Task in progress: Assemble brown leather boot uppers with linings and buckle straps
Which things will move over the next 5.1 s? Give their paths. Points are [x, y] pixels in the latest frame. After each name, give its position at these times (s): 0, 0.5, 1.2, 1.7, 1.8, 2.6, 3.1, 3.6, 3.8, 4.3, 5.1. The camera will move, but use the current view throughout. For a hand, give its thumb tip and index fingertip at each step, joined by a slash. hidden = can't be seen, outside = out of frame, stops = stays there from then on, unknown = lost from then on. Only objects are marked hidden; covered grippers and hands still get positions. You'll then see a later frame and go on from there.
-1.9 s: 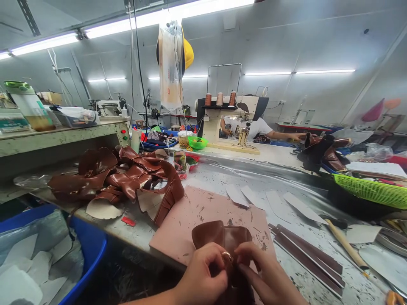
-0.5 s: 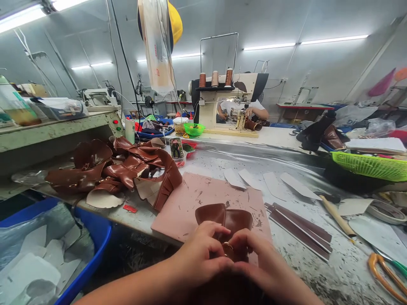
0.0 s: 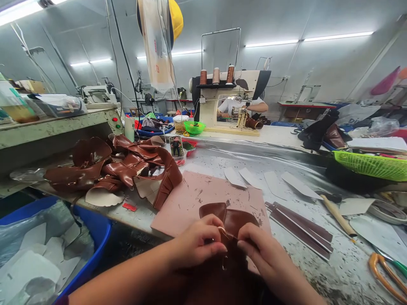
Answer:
brown leather boot upper with buckle strap: [224, 254] [224, 250] [224, 245] [221, 244] [221, 244] [218, 249] [218, 248] [219, 247] [217, 249] [215, 260] [213, 260]
left hand: [228, 250]/[215, 255] [226, 258]/[215, 261] [224, 262]/[214, 266] [221, 269]/[222, 271] [219, 271]/[215, 274] [216, 251]/[217, 251] [221, 252]/[221, 248] [223, 261]/[224, 253] [220, 255]/[224, 250] [218, 247]/[221, 248] [219, 240]/[218, 244]
right hand: [239, 240]/[242, 252] [232, 240]/[235, 251] [226, 251]/[222, 244] [221, 250]/[220, 244] [222, 246]/[224, 244] [222, 258]/[225, 256] [226, 244]/[226, 248] [226, 249]/[225, 252] [225, 254]/[221, 252] [224, 249]/[224, 252] [223, 248]/[224, 249]

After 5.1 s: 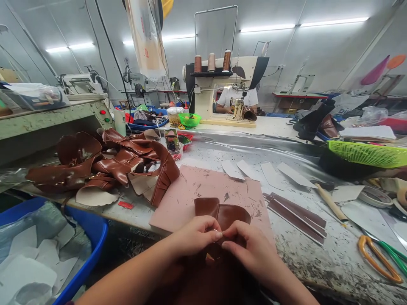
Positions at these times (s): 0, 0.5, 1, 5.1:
brown leather boot upper with buckle strap: [216, 254] [216, 250] [217, 244] [223, 206]
left hand: [221, 234]/[220, 238] [222, 246]/[220, 241] [210, 226]/[212, 214] [165, 210]/[165, 206]
right hand: [225, 242]/[226, 243] [225, 238]/[225, 242] [239, 226]/[235, 230] [224, 235]/[212, 226]

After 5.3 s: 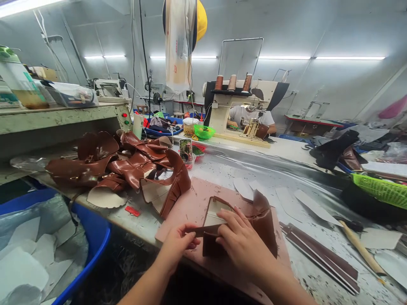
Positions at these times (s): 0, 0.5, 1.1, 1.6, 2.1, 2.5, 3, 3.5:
brown leather boot upper with buckle strap: [245, 227] [243, 244] [242, 245] [241, 246] [243, 246] [243, 251] [248, 252] [249, 250]
narrow brown leather strip: [209, 230] [214, 244] [217, 246] [224, 253] [227, 253] [234, 256] [243, 250] [256, 245]
left hand: [200, 233]/[198, 228] [205, 247]/[214, 237] [216, 252]/[216, 241] [220, 261]/[216, 262] [230, 267]/[221, 267] [237, 278]/[236, 271] [242, 272]/[248, 264] [265, 262]/[250, 258]
right hand: [221, 233]/[220, 239] [222, 246]/[224, 256] [225, 246]/[230, 255] [235, 251]/[241, 258] [240, 255]/[244, 266] [248, 252]/[251, 262] [267, 243]/[265, 234] [268, 248]/[262, 232]

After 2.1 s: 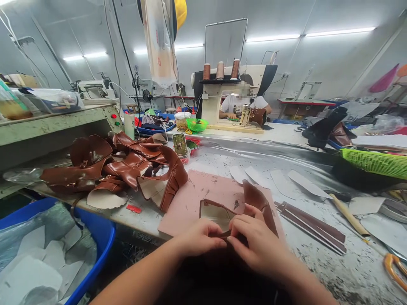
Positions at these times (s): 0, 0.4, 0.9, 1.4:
narrow brown leather strip: [224, 236] [231, 237] [239, 230] [250, 225]
left hand: [227, 247]/[220, 248] [233, 255]/[233, 250] [238, 249]/[244, 243] [258, 238]/[246, 237]
right hand: [235, 236]/[240, 244] [243, 232]/[246, 240] [260, 222]/[259, 214] [261, 225]/[255, 213]

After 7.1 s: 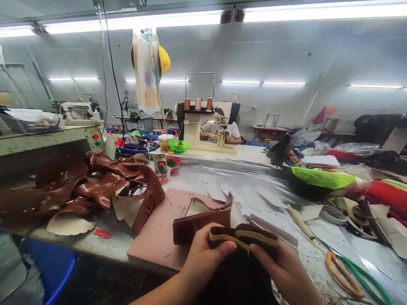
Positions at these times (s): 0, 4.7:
brown leather boot upper with buckle strap: [203, 220] [213, 249]
black boot lining with tan edge: [242, 269] [222, 229]
left hand: [237, 244]/[230, 240] [210, 263]/[220, 270]

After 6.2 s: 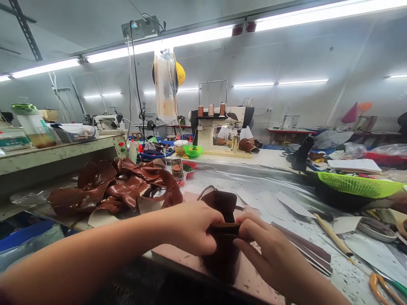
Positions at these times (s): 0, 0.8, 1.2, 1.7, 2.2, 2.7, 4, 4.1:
brown leather boot upper with buckle strap: [221, 246] [222, 245] [220, 247] [222, 240] [223, 240] [230, 239] [252, 262] [249, 264]
black boot lining with tan edge: [224, 219] [227, 215] [234, 214] [228, 208] [229, 206] [236, 208] [276, 251] [276, 254]
left hand: [210, 242]/[217, 240] [224, 238]/[221, 236] [224, 239]/[226, 239] [219, 233]/[220, 233] [227, 226]/[216, 230] [236, 230]/[229, 235] [260, 263]/[248, 244] [263, 263]/[252, 247]
right hand: [240, 236]/[248, 248] [240, 227]/[245, 237] [238, 228]/[247, 238] [235, 231]/[225, 208] [236, 223]/[228, 217] [236, 228]/[250, 231] [309, 281]/[303, 288] [310, 280]/[303, 281]

